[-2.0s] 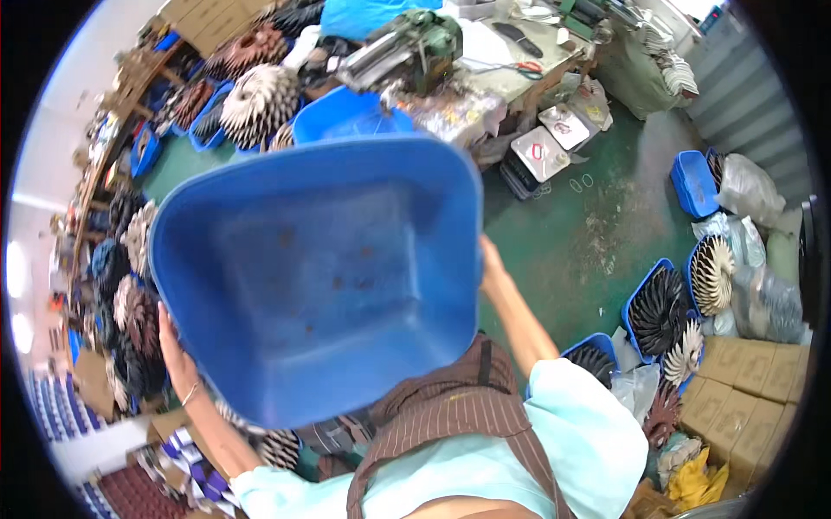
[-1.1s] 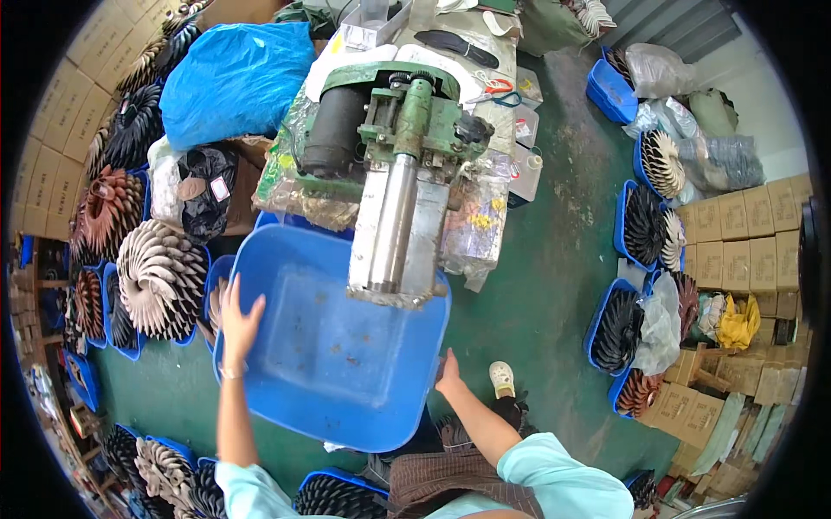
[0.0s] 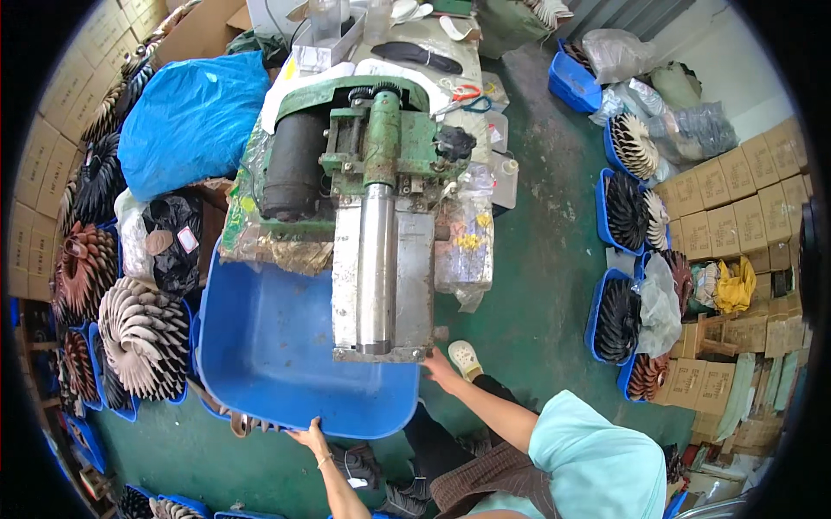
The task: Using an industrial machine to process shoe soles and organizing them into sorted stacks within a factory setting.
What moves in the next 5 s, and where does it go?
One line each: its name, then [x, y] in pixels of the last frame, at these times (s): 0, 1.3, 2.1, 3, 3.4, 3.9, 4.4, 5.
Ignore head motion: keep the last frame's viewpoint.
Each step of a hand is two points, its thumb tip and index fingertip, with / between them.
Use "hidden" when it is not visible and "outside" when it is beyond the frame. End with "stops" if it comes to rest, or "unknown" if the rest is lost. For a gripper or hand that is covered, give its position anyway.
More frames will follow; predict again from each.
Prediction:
small banded set of black insoles: [417, 57] [444, 28] [521, 18] hidden hidden hidden hidden hidden
left hand: [318, 417]/[289, 416] [495, 442]/[490, 440] [546, 239]/[523, 230] unknown
right hand: [419, 351]/[429, 341] [445, 67]/[449, 57] [534, 101]/[529, 87] [458, 87]/[458, 93] [494, 288]/[489, 290] [475, 339]/[469, 334] [411, 446]/[411, 441] [435, 471]/[432, 472]

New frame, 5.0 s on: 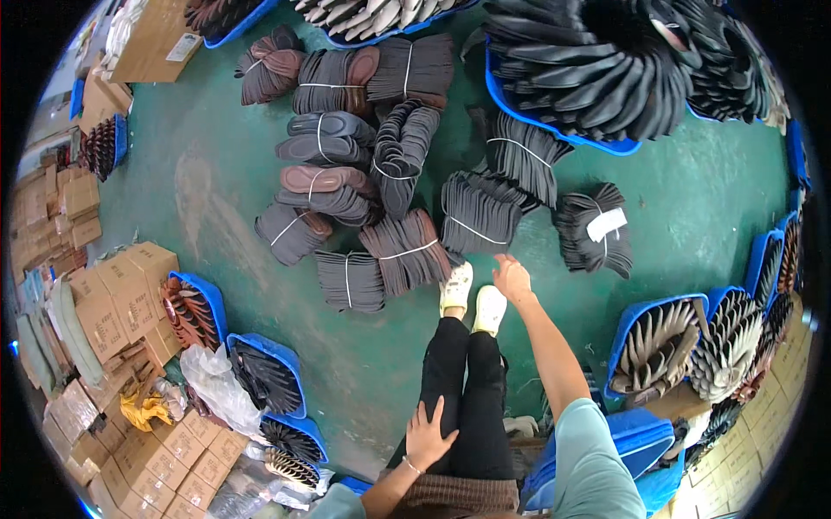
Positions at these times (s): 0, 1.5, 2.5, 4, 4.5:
tied bundle of dark grey insoles: [480, 214] [491, 221] [574, 294] [641, 17] [641, 17]
left hand: [456, 430]/[441, 398] [449, 433]/[438, 398] [448, 429]/[439, 393] [475, 336]/[454, 322] [466, 326]/[435, 296]
right hand: [497, 271]/[498, 257] [493, 256]/[527, 242] [569, 351]/[603, 341] [631, 152]/[667, 147] [521, 213]/[524, 199]

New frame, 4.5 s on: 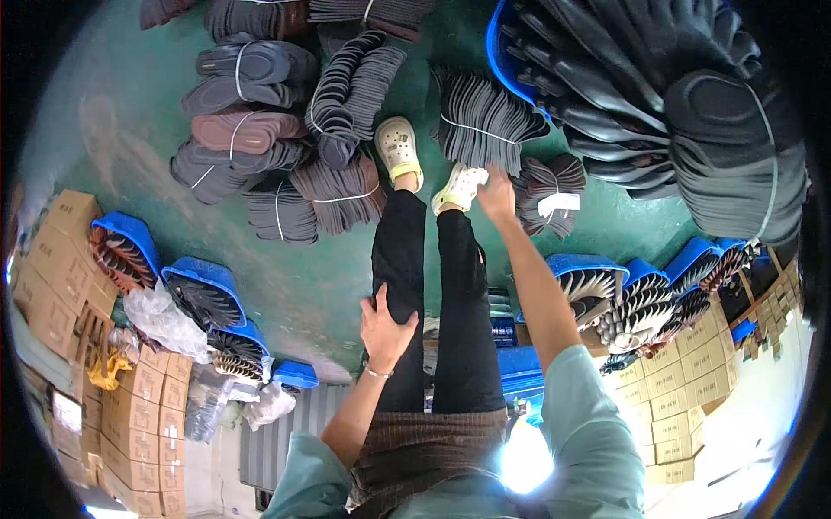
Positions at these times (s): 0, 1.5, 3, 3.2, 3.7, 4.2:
thick tied bundle of dark grey insoles: [483, 123] [475, 239] hidden hidden hidden hidden
tied bundle of dark grey insoles: [351, 93] [351, 93] [495, 141] [464, 119] stops
tied bundle of black insoles with gold logo: [249, 75] [249, 75] [249, 75] [249, 75] [234, 88] [266, 67]
left hand: [412, 316]/[384, 286] [414, 226]/[426, 195] [452, 152]/[419, 115] [375, 126]/[368, 114] [232, 82]/[242, 107] [263, 63]/[277, 91]
right hand: [481, 186]/[488, 168] [529, 205]/[537, 240] [502, 206]/[513, 219] [490, 143]/[496, 143] [462, 96]/[472, 74] unknown

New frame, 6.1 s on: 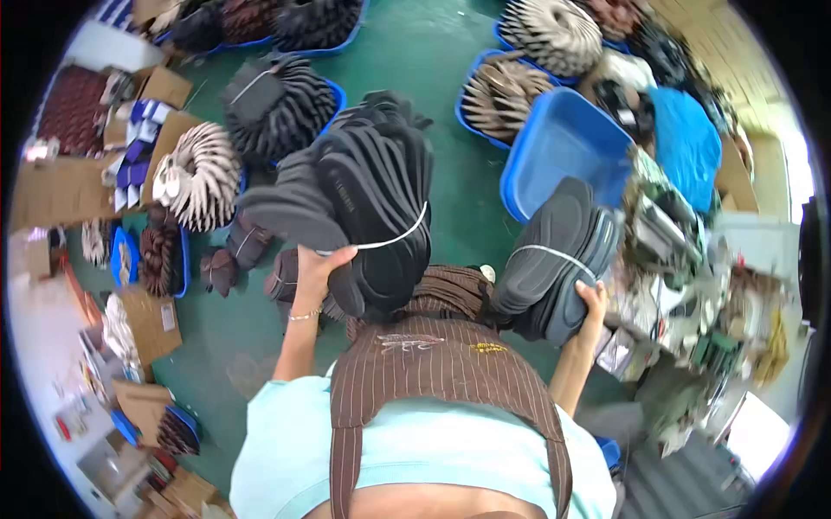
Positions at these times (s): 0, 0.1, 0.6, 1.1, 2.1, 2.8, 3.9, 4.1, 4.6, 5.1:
thick tied bundle of dark grey insoles: [556, 262] [573, 321] [616, 397] [609, 401] [641, 409] [662, 355] [602, 315] [609, 318] [615, 314] [628, 318]
tied bundle of black insoles with gold logo: [357, 208] [463, 223] [617, 351] [641, 366] [687, 338] [703, 335] [685, 324] [688, 324] [693, 313] [693, 313]
left hand: [351, 249]/[324, 217] [442, 254]/[416, 208] [584, 353]/[582, 298] [604, 361]/[623, 313] [664, 337]/[682, 329] [677, 353]/[673, 326] [605, 319]/[597, 313] [612, 327]/[602, 317] [615, 322]/[597, 308] [641, 326]/[653, 308]
right hand: [582, 284]/[591, 276] [592, 345]/[599, 342] [625, 416]/[627, 419] [621, 428]/[616, 424] [649, 438]/[648, 430] [676, 398]/[675, 386] [666, 323]/[678, 318] [673, 319]/[684, 319] [632, 331]/[662, 322] [640, 330]/[665, 324]

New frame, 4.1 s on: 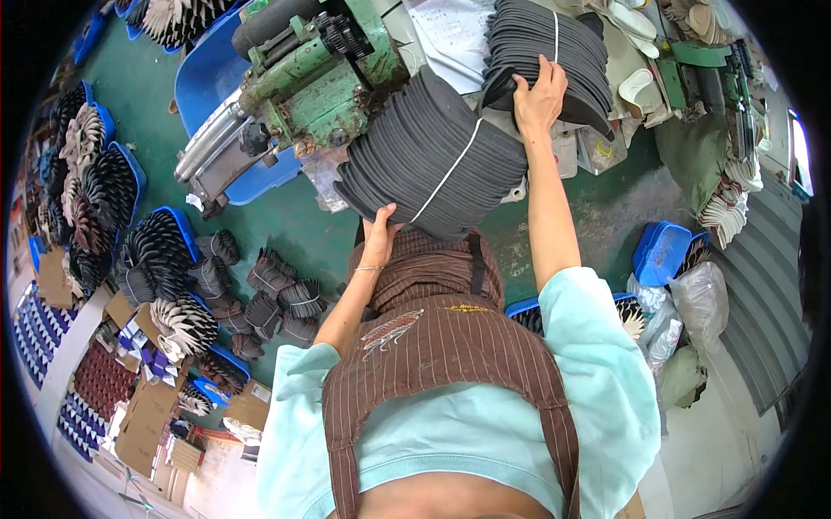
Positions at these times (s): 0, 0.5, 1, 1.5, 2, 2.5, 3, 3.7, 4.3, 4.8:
thick tied bundle of dark grey insoles: [431, 158] [419, 158] [428, 154] [425, 156] [440, 134] [386, 167] stops
tied bundle of black insoles with gold logo: [548, 65] [519, 51] stops
loose stack of black insoles: hidden hidden hidden [449, 109] [537, 93] [435, 194] [176, 287] [191, 279] [178, 257] [161, 265]
left hand: [389, 205]/[382, 193] [386, 196]/[373, 187] [421, 169]/[408, 132] [418, 167]/[400, 132] [482, 140]/[487, 107] [401, 332]/[338, 136] [199, 329]/[196, 291] [219, 296]/[167, 289] [202, 283]/[158, 278] [157, 279]/[145, 271]
right hand: [520, 76]/[542, 58] [416, 187]/[470, 117] [435, 169]/[488, 110] [432, 158]/[481, 96] [557, 108]/[578, 74] [478, 284]/[462, 185] [333, 151]/[350, 131] [279, 199]/[271, 174] [222, 290]/[208, 239] [304, 227]/[309, 197]

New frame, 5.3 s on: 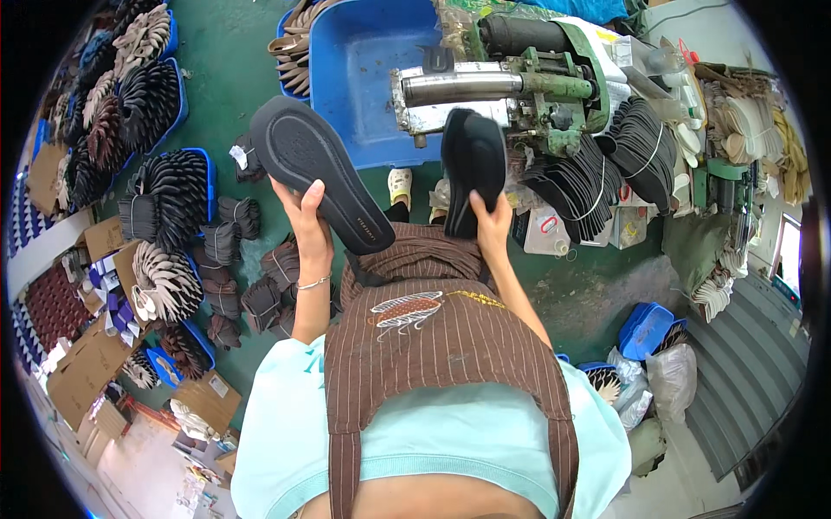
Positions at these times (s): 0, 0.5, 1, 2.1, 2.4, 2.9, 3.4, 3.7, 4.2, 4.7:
loose stack of black insoles: [318, 171] [342, 174] [383, 163] [340, 187] [358, 190] [379, 175] [368, 177] [359, 188] [376, 186] [367, 169]
small handful of black insoles: [473, 166] [479, 117] hidden hidden hidden hidden hidden hidden hidden hidden
small handful of black insoles: hidden hidden hidden [479, 109] [475, 136] hidden hidden hidden hidden hidden
small handful of black insoles: hidden hidden hidden hidden hidden hidden [455, 159] [479, 147] [457, 156] hidden
left hand: [314, 184]/[287, 157] [342, 193]/[291, 161] [402, 196]/[312, 165] [331, 199]/[352, 171] [345, 202]/[376, 181] [401, 195]/[378, 165] [398, 196]/[379, 165] [364, 203]/[376, 165] [379, 208]/[389, 178] [405, 194]/[387, 164]
right hand: [473, 192]/[478, 179] [474, 150]/[475, 137] [402, 199]/[423, 152] [478, 144]/[490, 123] [475, 154]/[482, 138] [409, 199]/[415, 172] [445, 198]/[457, 171] [472, 169]/[483, 159] [451, 178]/[451, 164] [424, 183]/[438, 156]

